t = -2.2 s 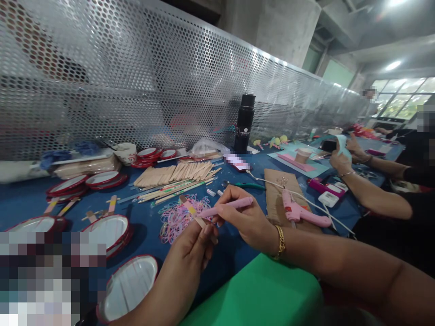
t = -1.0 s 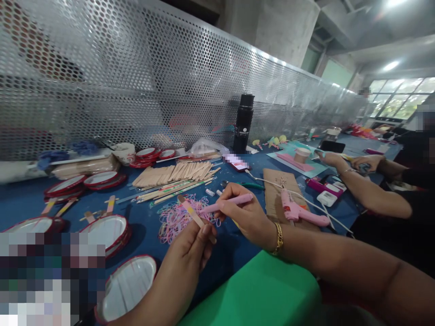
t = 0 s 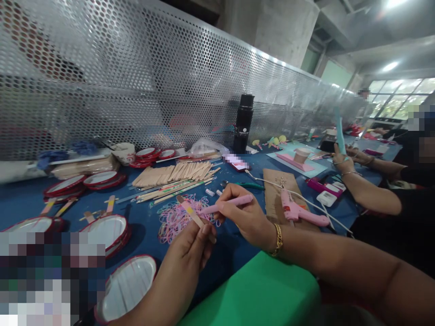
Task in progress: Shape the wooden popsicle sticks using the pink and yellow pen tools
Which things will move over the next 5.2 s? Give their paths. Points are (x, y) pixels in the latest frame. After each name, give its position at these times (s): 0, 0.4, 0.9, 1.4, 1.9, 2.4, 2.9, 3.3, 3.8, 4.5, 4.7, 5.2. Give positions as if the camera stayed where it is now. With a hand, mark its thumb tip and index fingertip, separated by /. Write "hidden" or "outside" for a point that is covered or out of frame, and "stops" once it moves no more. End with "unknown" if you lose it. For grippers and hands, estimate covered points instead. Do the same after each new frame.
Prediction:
right hand: (217, 204)/(222, 209) (216, 208)/(220, 212) (216, 205)/(221, 211) (218, 202)/(212, 203) (215, 204)/(221, 209) (216, 200)/(223, 205) stops

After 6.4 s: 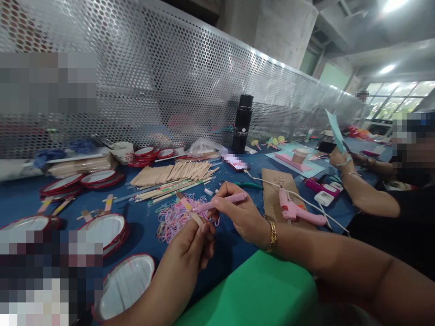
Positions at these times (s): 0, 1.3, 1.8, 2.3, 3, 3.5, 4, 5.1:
wooden popsicle stick with pink and yellow bands: (190, 209) (188, 209) (188, 209) (188, 210) (189, 209) (190, 210) (190, 210) (193, 222)
right hand: (214, 199)/(220, 205) (213, 199)/(221, 205) (214, 197)/(220, 202) (214, 200)/(215, 201) (210, 196)/(215, 203) (211, 196)/(215, 203) (210, 197)/(214, 204) (212, 199)/(211, 203)

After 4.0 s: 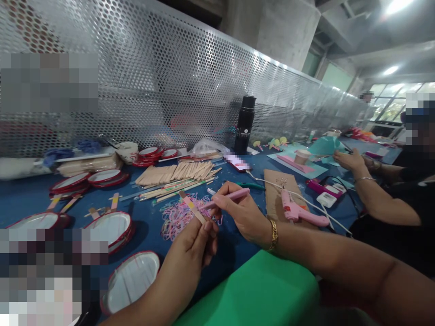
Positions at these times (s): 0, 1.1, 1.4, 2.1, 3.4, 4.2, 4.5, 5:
wooden popsicle stick with pink and yellow bands: (194, 208) (197, 220) (195, 218) (202, 214) stops
pink pen: (225, 199) (228, 200) (227, 202) (234, 193) (229, 202) (227, 204) (229, 202) (226, 205)
yellow pen: hidden (229, 216) (232, 216) (239, 216) hidden hidden hidden hidden
right hand: (214, 196)/(217, 203) (216, 198)/(214, 202) (216, 200)/(213, 205) (223, 189)/(217, 192) (220, 199)/(225, 209) stops

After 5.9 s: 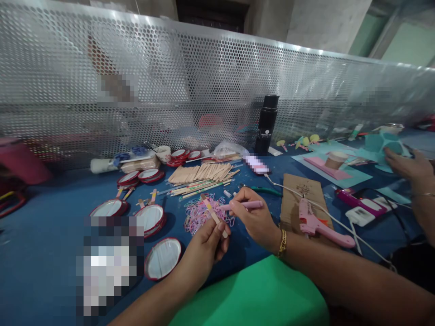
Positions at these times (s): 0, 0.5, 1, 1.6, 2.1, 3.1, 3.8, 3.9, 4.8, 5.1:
right hand: (232, 202)/(235, 211) (229, 200)/(226, 206) (232, 200)/(227, 202) (230, 207)/(232, 216) stops

